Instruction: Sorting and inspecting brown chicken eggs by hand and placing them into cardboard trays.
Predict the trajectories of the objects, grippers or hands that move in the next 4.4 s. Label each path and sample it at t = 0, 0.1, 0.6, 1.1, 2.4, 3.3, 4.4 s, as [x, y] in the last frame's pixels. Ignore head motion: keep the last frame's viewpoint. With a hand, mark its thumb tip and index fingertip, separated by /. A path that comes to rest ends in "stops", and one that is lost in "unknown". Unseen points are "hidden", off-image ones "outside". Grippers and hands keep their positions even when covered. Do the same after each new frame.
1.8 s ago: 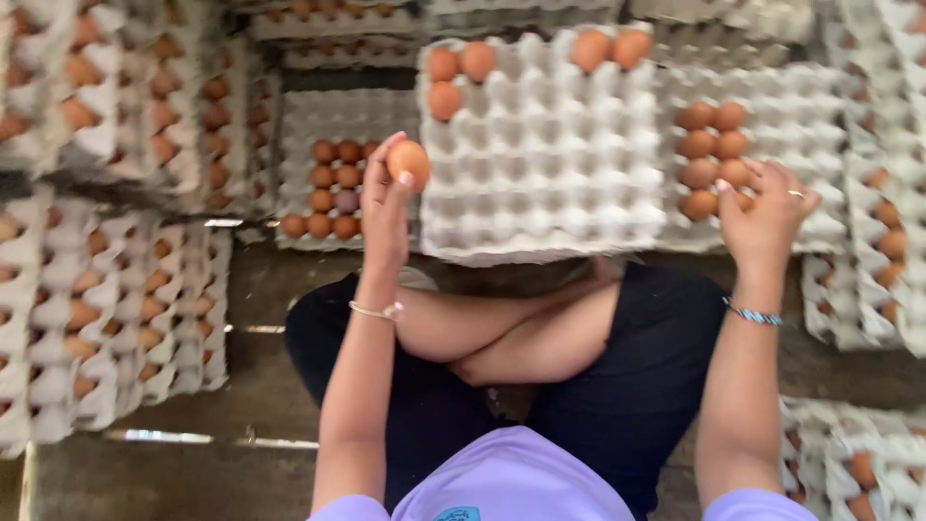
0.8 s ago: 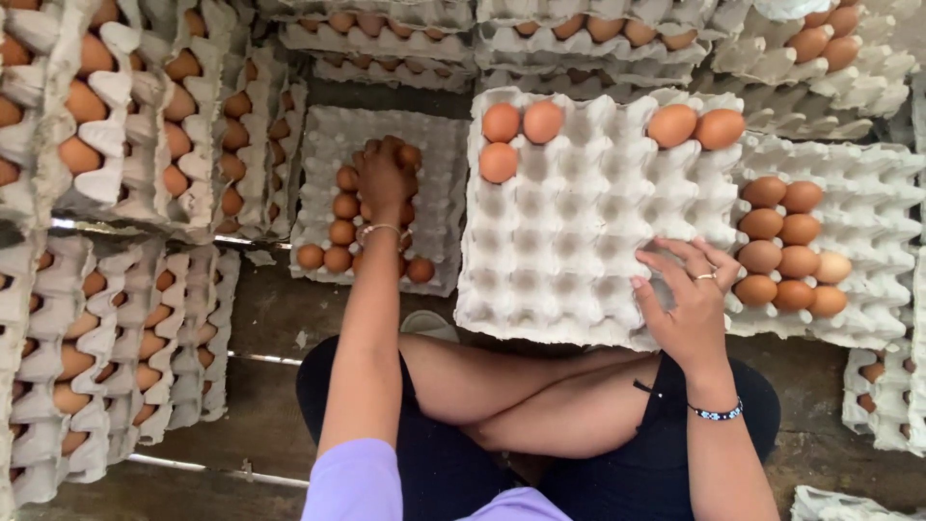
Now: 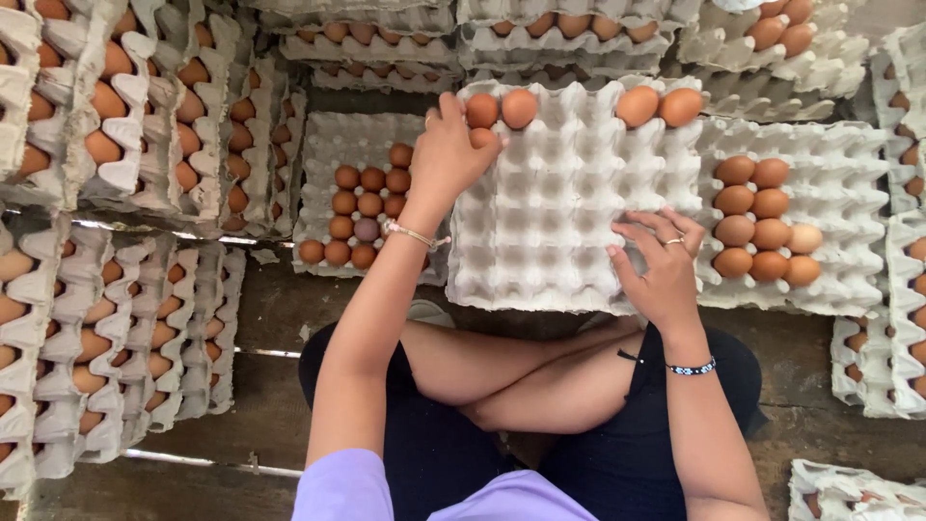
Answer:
brown egg: [482, 140] [482, 142] [469, 155] [508, 229] [710, 250] hidden [719, 240]
brown egg: [482, 110] [482, 110] [482, 110] [482, 110] [482, 110] hidden [431, 245]
brown egg: [637, 104] [637, 104] [637, 104] [637, 104] [637, 104] [637, 80] [503, 266]
left hand: [501, 140]/[458, 111] [499, 145]/[459, 118] [481, 163]/[456, 133] [509, 204]/[520, 194] [587, 268]/[585, 244] [514, 110]/[508, 51] [408, 215]/[444, 216]
right hand: [613, 249]/[614, 230] [606, 249]/[613, 232] [613, 251]/[617, 236] [623, 256]/[633, 239] [700, 265]/[712, 237] [649, 101]/[647, 51] [523, 257]/[478, 227]

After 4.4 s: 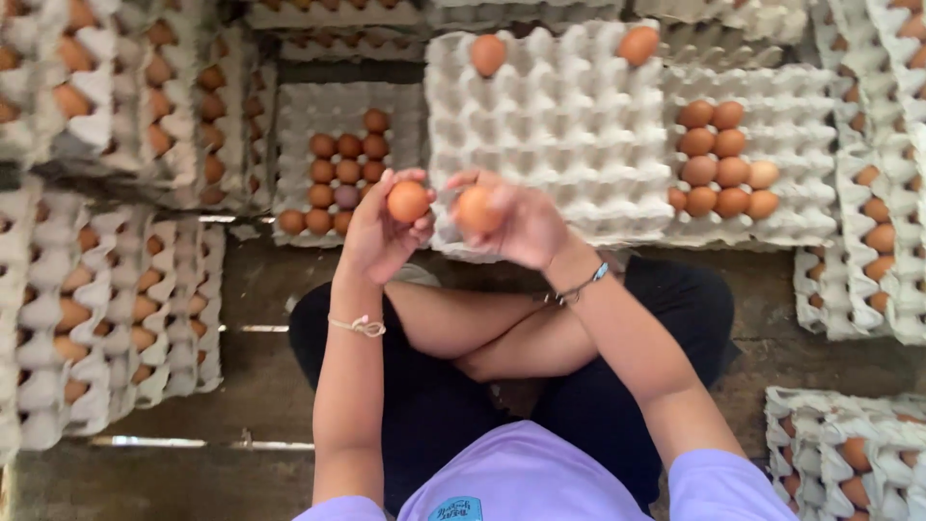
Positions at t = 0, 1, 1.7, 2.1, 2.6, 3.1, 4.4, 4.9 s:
brown egg: [408, 201] [310, 231] [302, 216] [313, 209] [391, 148] stops
brown egg: [477, 210] [345, 122] [336, 123] stops
brown egg: [488, 55] [488, 55] [488, 55] [488, 55] [488, 55] [488, 55] [468, 55] [458, 156]
brown egg: [638, 45] [638, 45] [638, 45] [638, 45] [638, 45] [638, 45] [614, 40] [527, 156]
left hand: [384, 172]/[418, 172] [284, 216]/[300, 226] [277, 208]/[288, 218] [264, 196]/[293, 197] [336, 202]/[342, 194] [342, 200]/[346, 198] [468, 75]/[465, 37] [435, 158]/[464, 126]
right hand: [495, 198]/[451, 177] [337, 129]/[350, 105] [309, 171]/[298, 159] [309, 221]/[304, 193] [382, 160]/[385, 136] [374, 178]/[389, 142] [597, 40]/[633, 13] [553, 142]/[537, 120]

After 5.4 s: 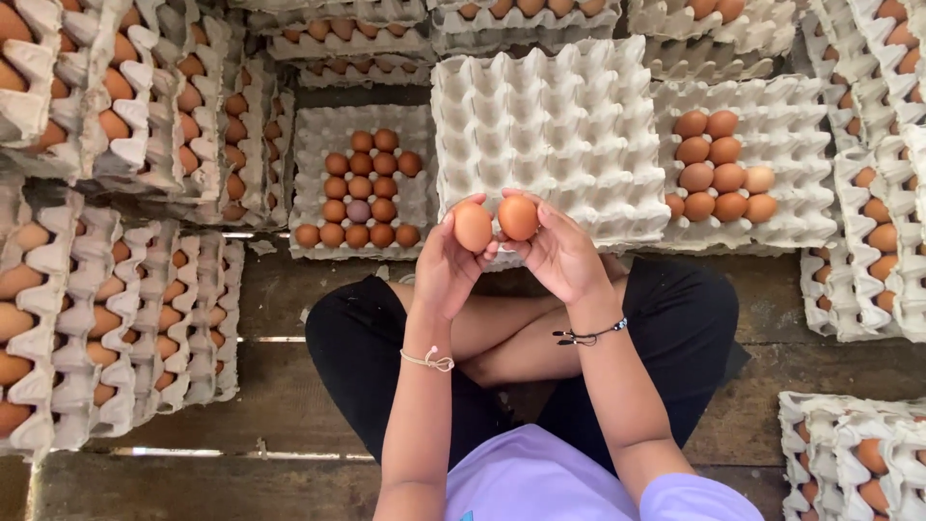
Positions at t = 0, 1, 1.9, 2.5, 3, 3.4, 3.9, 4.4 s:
brown egg: [472, 226] [443, 303] hidden hidden hidden [373, 159] [369, 157] [613, 233]
brown egg: [518, 217] [478, 278] [389, 171] [403, 173] stops
left hand: [447, 217]/[475, 196] [478, 293]/[470, 256] [396, 177]/[383, 165] [392, 178]/[397, 176] [403, 165]/[397, 177] [354, 149]/[369, 143] [351, 145]/[362, 135] [614, 267]/[614, 215]
right hand: [542, 210]/[515, 190] [502, 243]/[471, 283] [528, 246]/[506, 260] [516, 244]/[501, 255] [516, 246]/[503, 256] [519, 244]/[506, 256] [523, 251]/[513, 263] [600, 249]/[605, 219]

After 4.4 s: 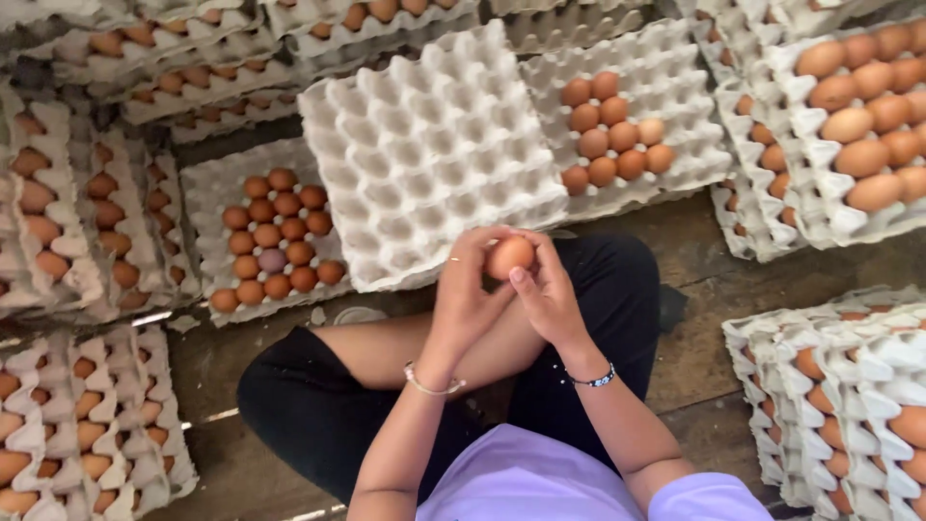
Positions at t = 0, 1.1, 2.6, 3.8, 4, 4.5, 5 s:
brown egg: [509, 258] [698, 167] [668, 131] stops
cardboard egg tray: [431, 155] [416, 164] [418, 137] outside outside stops
left hand: [527, 283]/[510, 232] [470, 248]/[472, 207] [449, 234]/[461, 212] outside outside [243, 510]/[171, 519] [311, 331]/[257, 298]
right hand: [511, 267]/[510, 232] [694, 168]/[720, 153] [586, 159]/[583, 145] outside outside [247, 433]/[221, 423] [467, 145]/[463, 127]

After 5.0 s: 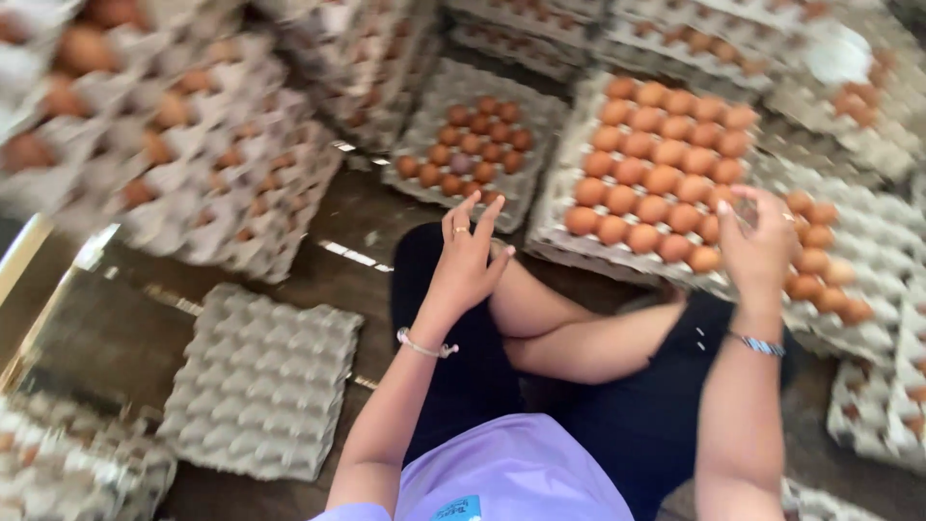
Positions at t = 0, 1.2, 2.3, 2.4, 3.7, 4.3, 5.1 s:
brown egg: [693, 190] [684, 197] [866, 230] [876, 241] [880, 279] stops
brown egg: [684, 219] [684, 219] [684, 219] [684, 219] [684, 219] [698, 207] [720, 188]
left hand: [506, 253]/[500, 200] [555, 192]/[544, 190] [558, 197]/[553, 193] [557, 196]/[552, 192] [559, 185]/[547, 181] [552, 193]/[543, 192] [553, 193]/[546, 196]
right hand: [725, 210]/[735, 195] [671, 203]/[696, 188] [867, 231]/[882, 222] [864, 240]/[888, 231] [827, 231]/[849, 218] [646, 225]/[665, 207] [740, 193]/[732, 171]

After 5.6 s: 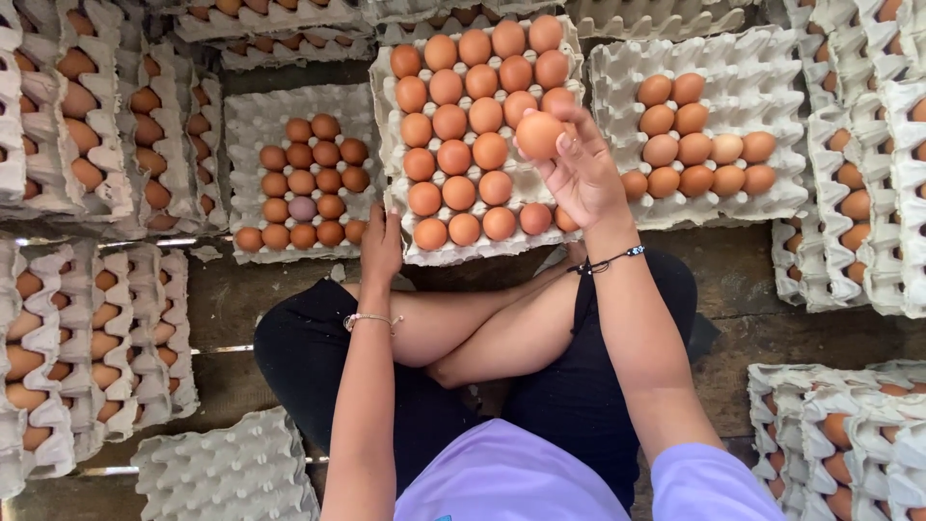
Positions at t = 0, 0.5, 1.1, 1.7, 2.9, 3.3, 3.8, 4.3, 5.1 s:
brown egg: [540, 136] [548, 121] [650, 92] [748, 122] [732, 121] stops
brown egg: [570, 139] [570, 139] [570, 139] [570, 139] [570, 139] [569, 138] [555, 144] [573, 133] [581, 122]
right hand: [562, 133]/[559, 110] [557, 142]/[556, 94] [659, 111]/[668, 72] [736, 135]/[754, 106] [660, 97]/[655, 90] [548, 148]/[583, 126] [561, 162]/[562, 117] [592, 128]/[583, 107] [605, 131]/[610, 92]

